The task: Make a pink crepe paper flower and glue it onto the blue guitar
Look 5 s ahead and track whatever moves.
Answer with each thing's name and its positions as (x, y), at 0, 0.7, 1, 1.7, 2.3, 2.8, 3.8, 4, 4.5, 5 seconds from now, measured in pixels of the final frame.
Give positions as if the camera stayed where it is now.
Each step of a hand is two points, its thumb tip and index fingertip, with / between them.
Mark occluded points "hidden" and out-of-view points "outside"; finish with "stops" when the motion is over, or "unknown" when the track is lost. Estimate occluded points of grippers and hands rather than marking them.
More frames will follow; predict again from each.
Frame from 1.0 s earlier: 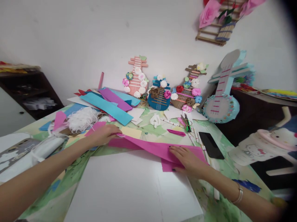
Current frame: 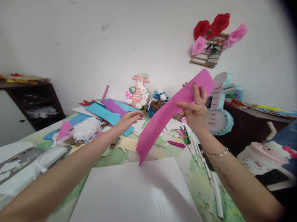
pink crepe paper sheet: (169, 111) (148, 158) (149, 101) (134, 167) (137, 169) (142, 163) (148, 126) (131, 110) (125, 114) (127, 114)
light blue crepe paper sheet: (105, 114) (105, 114) (105, 114) (105, 114) (105, 114) (105, 114) (105, 114) (105, 114) (105, 114) (93, 115)
left hand: (142, 117)/(144, 116) (159, 123)/(159, 123) (148, 123)/(151, 121) (151, 160)/(151, 154) (160, 151)/(160, 149) (141, 164)/(152, 157) (107, 102)/(108, 104) (92, 85)/(92, 85) (127, 153)/(126, 152) (126, 146)/(124, 151)
right hand: (185, 104)/(177, 103) (174, 120)/(172, 116) (167, 122)/(158, 125) (173, 146)/(176, 144) (180, 133)/(180, 130) (177, 140)/(176, 139) (178, 131)/(179, 131) (148, 120)/(149, 120) (136, 124)/(135, 120) (119, 130)/(122, 123)

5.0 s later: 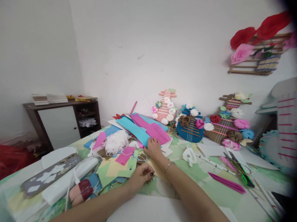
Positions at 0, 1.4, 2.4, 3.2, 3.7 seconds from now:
light blue crepe paper sheet: (135, 130) (166, 141) (210, 176) (207, 197) (201, 214)
large white board: (151, 210) (151, 210) outside outside outside
left hand: (156, 172)/(152, 177) (162, 198)/(157, 190) (168, 198)/(159, 203) unknown
right hand: (145, 146)/(148, 139) (202, 161)/(194, 158) (197, 187)/(195, 169) outside outside

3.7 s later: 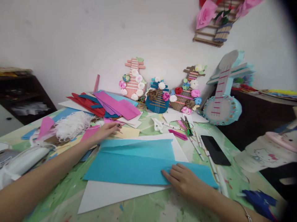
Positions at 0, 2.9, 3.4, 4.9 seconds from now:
light blue crepe paper sheet: (144, 163) (138, 153) (141, 155) (155, 152)
left hand: (121, 124)/(121, 126) (105, 141)/(100, 142) (116, 138)/(119, 132) (131, 131)/(133, 128)
right hand: (172, 179)/(163, 172) (173, 137)/(176, 137) (174, 136)/(174, 134) (153, 178)/(148, 158)

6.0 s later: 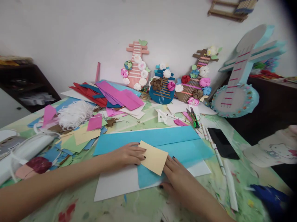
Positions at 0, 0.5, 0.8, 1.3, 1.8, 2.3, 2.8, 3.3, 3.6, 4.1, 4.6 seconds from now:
light blue crepe paper sheet: (165, 145) (165, 145) (165, 145) (169, 146) (169, 145) (160, 140) (159, 142) (162, 142) (159, 145) (162, 147) (160, 142)
pale yellow rectangular card: (153, 158) (153, 158) (147, 157) (150, 156) (150, 155) (146, 159) (147, 157) (151, 165) (153, 173) (160, 188) (157, 172)
large white board: (128, 179) (128, 179) (128, 179) (128, 179) (128, 179) (128, 179) (128, 179) (128, 179) (132, 183) (135, 187) (127, 173)
left hand: (137, 163)/(141, 168) (137, 154)/(146, 154) (129, 152)/(138, 142) (124, 148)/(131, 147) (127, 136)/(126, 139) (128, 115)/(128, 118) (143, 147)/(136, 140) (141, 154)/(144, 143) (131, 190)/(145, 162) (150, 192)/(153, 160) (154, 185)/(160, 161)
right hand: (164, 182)/(153, 161) (166, 175)/(157, 162) (162, 183)/(150, 168) (158, 179)/(148, 168) (161, 180)/(152, 168) (164, 177)/(154, 171) (168, 173)/(156, 164) (167, 182)/(157, 160) (170, 174)/(159, 157) (181, 176)/(166, 158) (177, 174)/(165, 160)

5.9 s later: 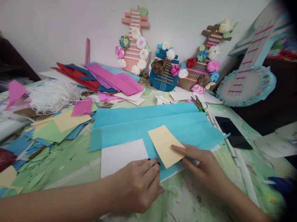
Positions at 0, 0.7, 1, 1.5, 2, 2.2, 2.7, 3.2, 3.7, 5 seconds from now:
pale yellow rectangular card: (167, 146) (162, 154) (161, 155) stops
left hand: (164, 189)/(162, 175) (140, 150)/(153, 138) (136, 144)/(149, 136) (153, 157)/(151, 141) (152, 155)/(151, 140) (151, 153)/(150, 140) (151, 153)/(150, 139) (150, 152)/(150, 140) (150, 151)/(149, 141) (154, 156)/(150, 139)
right hand: (184, 157)/(172, 147) (179, 166)/(165, 162) (181, 166)/(166, 158) (181, 166)/(166, 158) (184, 168)/(167, 156) (183, 167)/(167, 154) (185, 166)/(167, 152) (185, 167)/(167, 151) (183, 166)/(169, 155) (187, 167)/(167, 157)

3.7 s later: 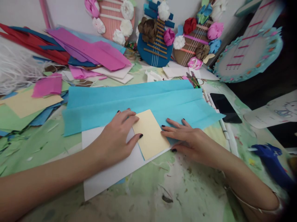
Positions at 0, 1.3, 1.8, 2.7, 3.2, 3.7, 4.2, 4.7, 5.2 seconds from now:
pale yellow rectangular card: (150, 134) (150, 135) (150, 134) (151, 133) (152, 134) (151, 133) (151, 133) (153, 135) (156, 136)
left hand: (139, 132)/(139, 121) (144, 136)/(139, 119) (146, 148)/(140, 119) (154, 167)/(151, 138) (153, 164)/(152, 141) (153, 157)/(151, 139) (152, 161)/(154, 141) (150, 160)/(153, 142) (153, 159)/(155, 143)
right hand: (176, 143)/(160, 134) (180, 143)/(159, 136) (180, 143)/(159, 137) (172, 147)/(158, 140) (172, 146)/(158, 136) (171, 145)/(156, 136) (175, 142)/(158, 137) (174, 144)/(164, 137) (170, 135)/(166, 130)

